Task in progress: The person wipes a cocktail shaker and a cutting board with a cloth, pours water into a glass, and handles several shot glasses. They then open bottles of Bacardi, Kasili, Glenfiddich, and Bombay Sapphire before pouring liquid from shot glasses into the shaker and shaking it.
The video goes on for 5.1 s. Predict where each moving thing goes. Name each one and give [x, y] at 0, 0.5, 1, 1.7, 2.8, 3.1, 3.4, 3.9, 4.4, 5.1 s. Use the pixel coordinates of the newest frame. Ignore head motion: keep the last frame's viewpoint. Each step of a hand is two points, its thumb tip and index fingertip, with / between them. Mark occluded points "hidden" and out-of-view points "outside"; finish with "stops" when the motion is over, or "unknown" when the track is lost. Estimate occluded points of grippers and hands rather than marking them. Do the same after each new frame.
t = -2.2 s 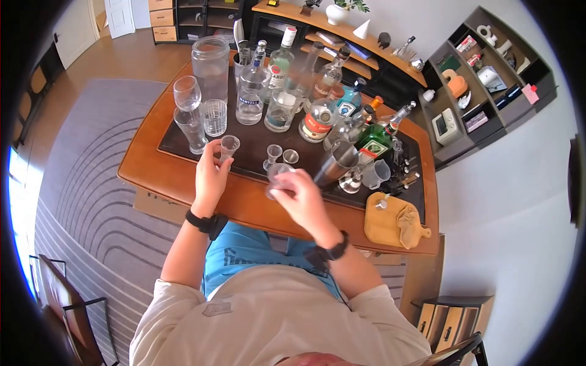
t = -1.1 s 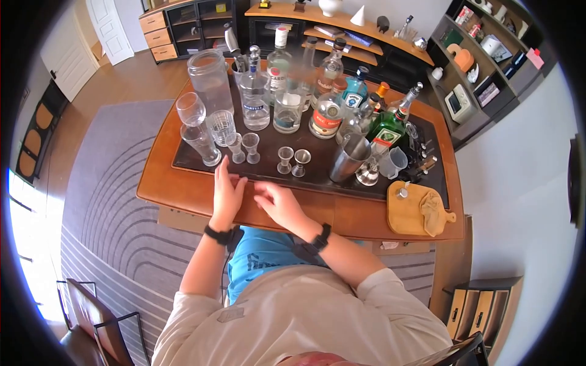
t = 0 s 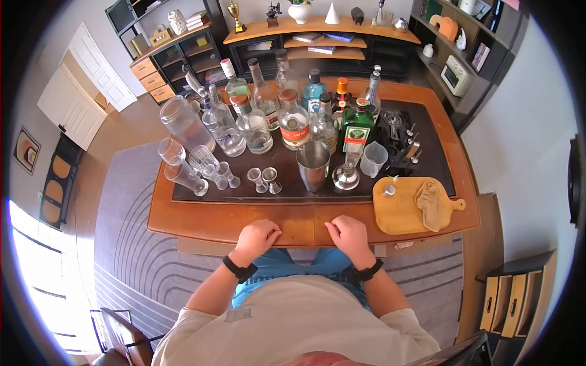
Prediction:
Glenfiddich whisky bottle: [286, 78] [286, 78] [286, 78] [290, 74] [265, 159] [288, 189] [292, 201] [290, 200] [296, 217] [293, 199]
dark-topped cork stopper: [281, 54] [281, 54] [281, 54] [291, 39] [269, 42] [289, 93] [283, 104] [281, 99] [303, 100] [296, 107]
left hand: [280, 233]/[276, 232] [270, 216]/[268, 220] [261, 211]/[260, 220] [257, 211]/[258, 221] [267, 231]/[237, 197] [282, 256]/[274, 207] [290, 266]/[293, 215] [288, 262]/[289, 213] [261, 276]/[292, 218] [288, 263]/[271, 203]
right hand: [328, 224]/[336, 227] [327, 224]/[335, 228] [285, 59]/[294, 35] [284, 50]/[288, 37] [238, 65]/[247, 33] [267, 105]/[264, 88] [275, 110]/[256, 98] [260, 107]/[266, 108] [291, 106]/[264, 100] [266, 122]/[266, 132]

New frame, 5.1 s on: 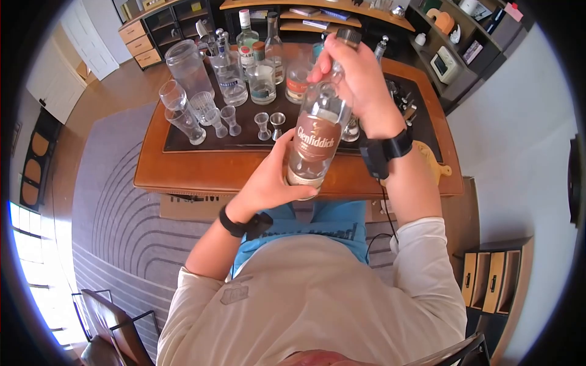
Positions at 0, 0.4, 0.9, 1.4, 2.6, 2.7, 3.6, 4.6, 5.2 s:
Glenfiddich whisky bottle: [319, 128] [318, 137] [333, 138] [264, 143] [264, 134] [261, 136] [245, 143] [225, 158] [219, 160]
dark-topped cork stopper: [348, 38] [340, 36] [363, 30] [267, 106] [311, 80] [327, 86] [391, 158] stops
left hand: [314, 191]/[300, 128] [306, 209]/[299, 134] [317, 223]/[303, 138] [282, 162]/[258, 127] [272, 154]/[246, 124] [271, 155]/[245, 125] [267, 162]/[234, 133] [219, 200]/[191, 179] [212, 202]/[191, 186]
right hand: [327, 41]/[321, 51] [329, 35]/[326, 56] [359, 31]/[344, 41] [249, 129]/[245, 104] [306, 92]/[292, 68] [321, 98]/[317, 66] [385, 157]/[400, 144] [238, 135]/[235, 121] [245, 127]/[235, 126]

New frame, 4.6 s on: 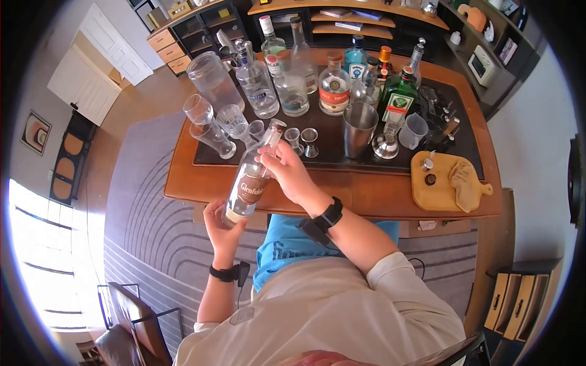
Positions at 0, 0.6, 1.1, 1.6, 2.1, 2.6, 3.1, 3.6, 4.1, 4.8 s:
Glenfiddich whisky bottle: [251, 179] [246, 180] [246, 177] [243, 177] [240, 177] [240, 177] [241, 177] [241, 176] [245, 170] [238, 157]
left hand: [246, 220]/[217, 198] [239, 222]/[218, 204] [232, 219]/[210, 200] [226, 217]/[205, 197] [223, 217]/[202, 196] [224, 215]/[202, 195] [223, 215]/[202, 194] [223, 215]/[203, 194] [229, 212]/[208, 191] [274, 186]/[258, 164]
right hand: [262, 157]/[261, 141] [272, 146]/[262, 144] [269, 148]/[264, 145] [270, 147]/[263, 147] [270, 147]/[262, 148] [271, 147]/[263, 147] [272, 147]/[262, 148] [272, 146]/[263, 148] [262, 151]/[263, 140] [246, 186]/[258, 135]

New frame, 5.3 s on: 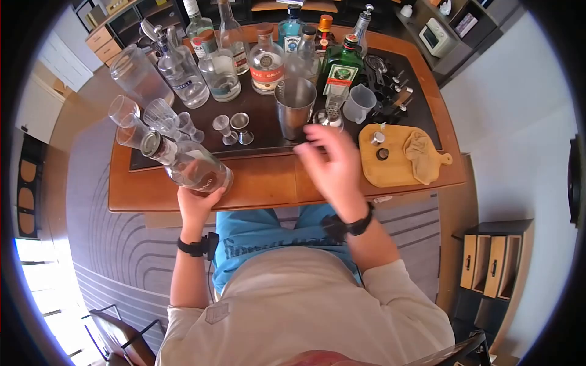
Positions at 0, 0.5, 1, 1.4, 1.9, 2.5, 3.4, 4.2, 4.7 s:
Glenfiddich whisky bottle: [192, 167] [199, 161] [207, 155] [210, 155] [208, 159] [207, 156] [166, 174] stops
dark-topped cork stopper: [383, 154] [382, 154] [127, 142] [123, 167] [117, 173] [205, 117] [138, 153] [150, 149] [150, 149]
left hand: [221, 189]/[198, 161] [223, 187]/[203, 166] [220, 190]/[196, 165] [218, 190]/[194, 164] [217, 191]/[191, 164] [219, 189]/[196, 163] [190, 192]/[171, 175] stops
right hand: [299, 151]/[310, 130] [375, 159]/[389, 146] [165, 136]/[125, 113] [159, 148]/[121, 147] [150, 159]/[109, 150] [161, 182]/[140, 130] [216, 171]/[218, 144] [208, 159]/[213, 131] [208, 160]/[213, 131]

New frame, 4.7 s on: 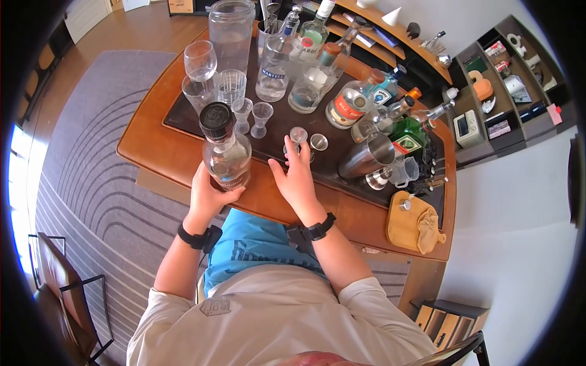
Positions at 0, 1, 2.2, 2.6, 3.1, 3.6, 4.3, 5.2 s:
clear plastic jigger: [296, 141] [322, 142] [432, 136] [422, 142] [280, 131] [293, 138] stops
Glenfiddich whisky bottle: [226, 156] [222, 156] [218, 157] [219, 155] [224, 155] [221, 156] [515, 135] [452, 22]
dark-topped cork stopper: [217, 119] [202, 117] [172, 106] [181, 111] [199, 115] [188, 117] [521, 49] outside
left hand: [240, 188]/[225, 158] [242, 187]/[226, 158] [240, 187]/[225, 152] [242, 189]/[227, 154] [240, 188]/[227, 154] [241, 189]/[226, 155] [402, 152]/[397, 97] outside/[412, 0]
right hand: [271, 163]/[288, 137] [290, 170]/[309, 137] [446, 168]/[437, 145] [407, 161]/[419, 131] [260, 154]/[275, 132] [288, 198]/[295, 177] [512, 77]/[525, 37] outside

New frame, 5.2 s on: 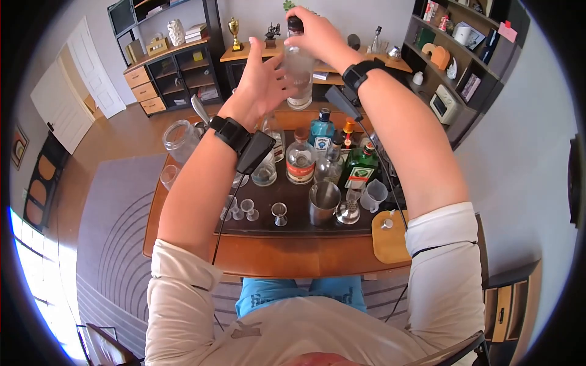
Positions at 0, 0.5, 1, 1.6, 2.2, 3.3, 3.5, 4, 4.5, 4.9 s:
Glenfiddich whisky bottle: [298, 71] [297, 105] [297, 113] [296, 117] [296, 117] [296, 117] [296, 117] [296, 117] hidden hidden
dark-topped cork stopper: [295, 24] hidden hidden [295, 91] [295, 91] hidden hidden hidden hidden hidden
blue Bombay Sapphire bottle: [322, 134] [322, 134] [322, 134] [322, 134] [322, 131] [320, 100] [307, 137] [388, 342] [355, 297] [320, 246]
left hand: [253, 36]/[283, 58] [279, 69]/[293, 95] [284, 81]/[296, 110] [270, 85]/[282, 107] [279, 87]/[291, 109] [328, 172]/[278, 124] [316, 186]/[252, 158] outside/[365, 290] [341, 324]/[292, 242] [319, 287]/[279, 212]
right hand: [287, 42]/[289, 19] [290, 85]/[291, 68] [291, 101]/[289, 86] [315, 113]/[313, 93] [322, 110]/[319, 103] outside outside unknown

